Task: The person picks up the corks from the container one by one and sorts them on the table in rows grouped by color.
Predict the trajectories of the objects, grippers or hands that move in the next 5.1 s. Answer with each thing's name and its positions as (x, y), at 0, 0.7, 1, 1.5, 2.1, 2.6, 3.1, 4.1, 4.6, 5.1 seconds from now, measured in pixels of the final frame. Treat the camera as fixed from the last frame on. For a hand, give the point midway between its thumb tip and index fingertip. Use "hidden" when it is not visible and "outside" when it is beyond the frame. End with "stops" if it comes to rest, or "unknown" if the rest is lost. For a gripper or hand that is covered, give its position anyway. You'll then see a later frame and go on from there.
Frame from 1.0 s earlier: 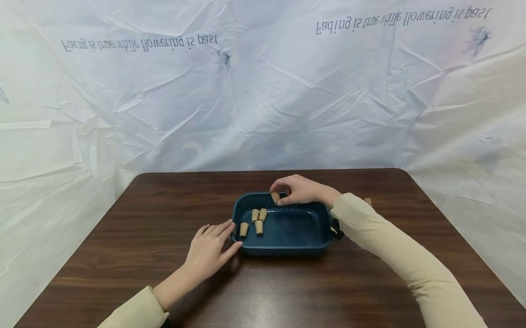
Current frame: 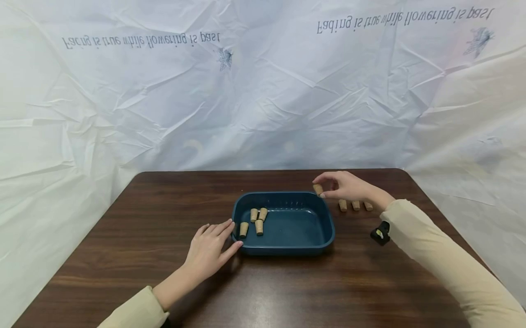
darker brown cork: (318, 190) (354, 194) (371, 197) (382, 202) stops
right hand: (320, 190) (357, 194) (374, 197) (387, 202) (386, 204) (387, 204) (387, 204) (331, 176) (291, 184) (267, 192)

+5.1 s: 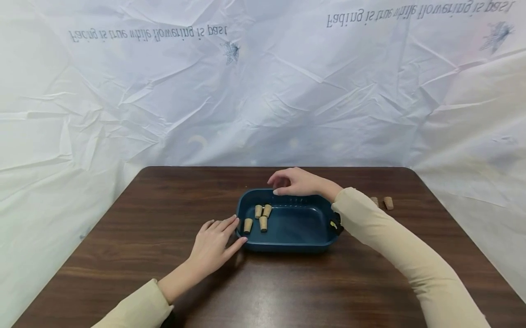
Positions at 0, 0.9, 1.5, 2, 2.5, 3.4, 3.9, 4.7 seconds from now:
light tan cork: (267, 210) (267, 210) (267, 210) (267, 211) (266, 211) (271, 200) (289, 188) (327, 196)
right hand: (273, 189) (268, 208) (266, 213) (265, 215) (263, 216) (270, 203) (288, 189) (328, 196)

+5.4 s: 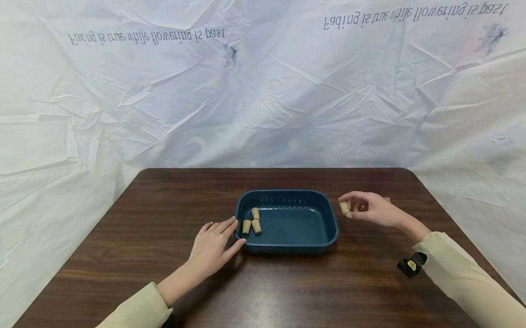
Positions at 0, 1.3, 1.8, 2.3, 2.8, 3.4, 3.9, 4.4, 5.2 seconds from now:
light tan cork: (345, 208) (353, 224) (352, 224) (351, 223) (348, 224) (351, 223) stops
right hand: (347, 209) (355, 225) (354, 225) (354, 225) (353, 223) (355, 225) (356, 224) (348, 198) (286, 192)

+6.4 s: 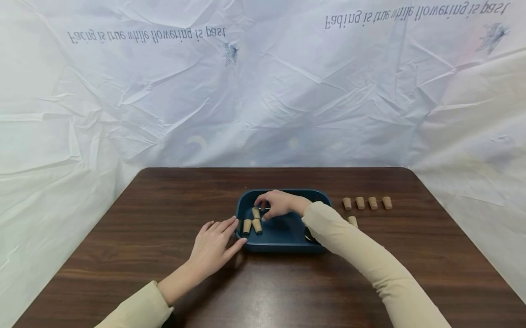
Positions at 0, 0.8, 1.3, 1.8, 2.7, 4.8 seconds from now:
light tan cork: (256, 213) (256, 212) (261, 201) (289, 189) (351, 201) (368, 223)
right hand: (259, 213) (257, 214) (263, 202) (291, 191) (356, 202) (376, 221)

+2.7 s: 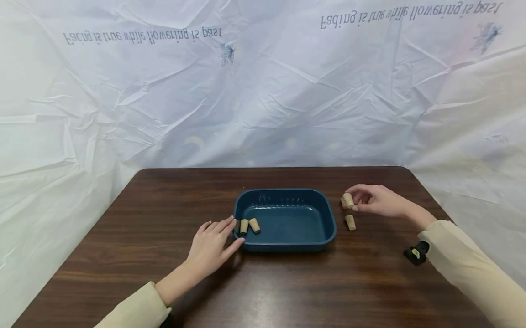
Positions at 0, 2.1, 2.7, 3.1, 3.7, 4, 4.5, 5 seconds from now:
light tan cork: (348, 200) (366, 222) stops
right hand: (353, 201) (373, 220) (337, 195) (292, 197) (260, 217) (256, 222) (255, 227) (257, 222)

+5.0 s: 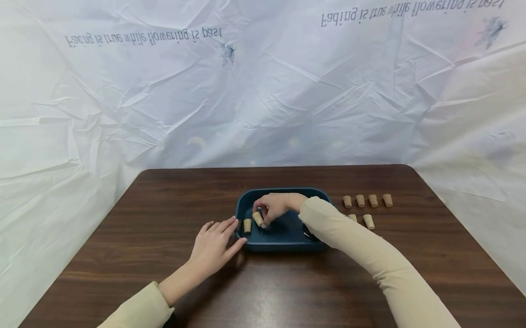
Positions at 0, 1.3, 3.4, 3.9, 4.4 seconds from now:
light tan cork: (258, 219) (322, 191) (382, 220) stops
right hand: (259, 222) (323, 194) (386, 221) stops

